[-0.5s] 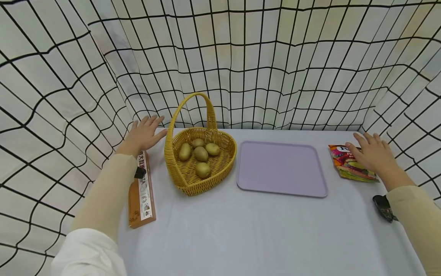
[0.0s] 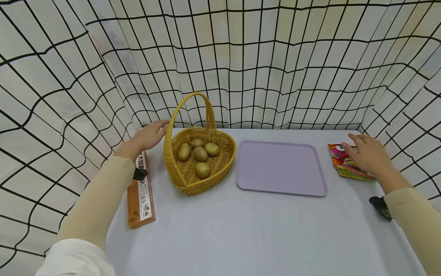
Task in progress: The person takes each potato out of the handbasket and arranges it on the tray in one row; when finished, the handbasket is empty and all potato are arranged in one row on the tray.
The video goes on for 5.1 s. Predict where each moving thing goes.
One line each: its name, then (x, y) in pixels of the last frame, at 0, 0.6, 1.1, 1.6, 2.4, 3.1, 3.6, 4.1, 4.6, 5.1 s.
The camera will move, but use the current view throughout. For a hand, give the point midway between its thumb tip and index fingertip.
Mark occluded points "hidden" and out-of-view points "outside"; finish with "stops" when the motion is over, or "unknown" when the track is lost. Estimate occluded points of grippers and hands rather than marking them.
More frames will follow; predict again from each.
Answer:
left hand: (162, 123) (169, 134) (167, 140) stops
right hand: (336, 139) (311, 136) (293, 131) (274, 132) (238, 134) (207, 129) (198, 135) (188, 141) (180, 153) (187, 171)

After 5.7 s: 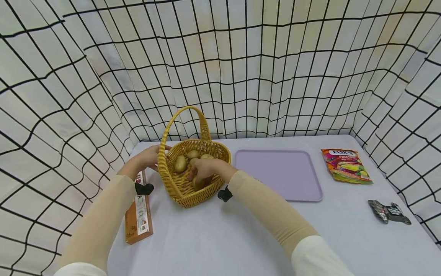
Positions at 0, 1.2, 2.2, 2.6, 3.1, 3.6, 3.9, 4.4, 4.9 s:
yellow-brown potato: (199, 182) (200, 171) (219, 161) (228, 161) (241, 161) (246, 164) (247, 166) stops
right hand: (185, 182) (187, 171) (207, 158) (217, 157) (229, 158) (235, 161) stops

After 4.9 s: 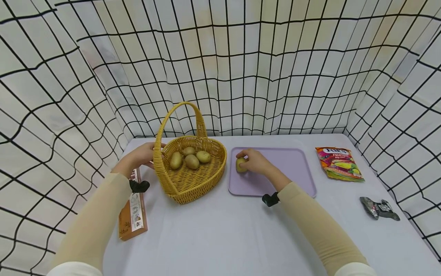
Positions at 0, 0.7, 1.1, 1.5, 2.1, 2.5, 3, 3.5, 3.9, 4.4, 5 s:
right hand: (230, 161) (231, 159) (230, 154) (225, 150) (213, 143) (204, 140) (196, 142) (192, 143) (192, 148) (195, 154) (195, 155)

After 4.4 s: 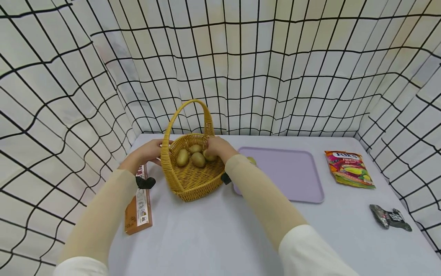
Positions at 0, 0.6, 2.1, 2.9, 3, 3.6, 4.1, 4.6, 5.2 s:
yellow-brown potato: (210, 155) (210, 155) (212, 154) (216, 149) (216, 150) (222, 150) (235, 151) (246, 153) (262, 158)
right hand: (202, 152) (202, 154) (201, 151) (203, 147) (203, 147) (209, 147) (222, 149) (234, 150) (252, 153)

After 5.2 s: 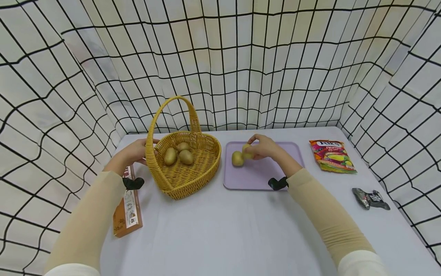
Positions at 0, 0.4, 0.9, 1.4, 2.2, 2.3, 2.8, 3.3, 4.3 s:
right hand: (238, 148) (241, 153) (241, 154) (243, 152) (226, 140) (220, 139) (196, 126) (188, 136) (181, 148)

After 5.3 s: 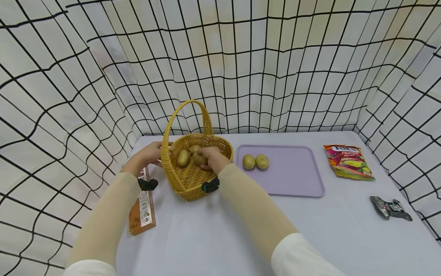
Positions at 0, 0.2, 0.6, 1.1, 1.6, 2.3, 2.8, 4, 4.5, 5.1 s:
yellow-brown potato: (200, 158) (200, 156) (198, 153) (198, 153) (204, 154) (214, 157) (225, 158) (254, 156) (268, 152) (276, 155)
right hand: (194, 152) (193, 150) (191, 146) (188, 149) (192, 150) (201, 152) (212, 154) (243, 153) (256, 147) (265, 148)

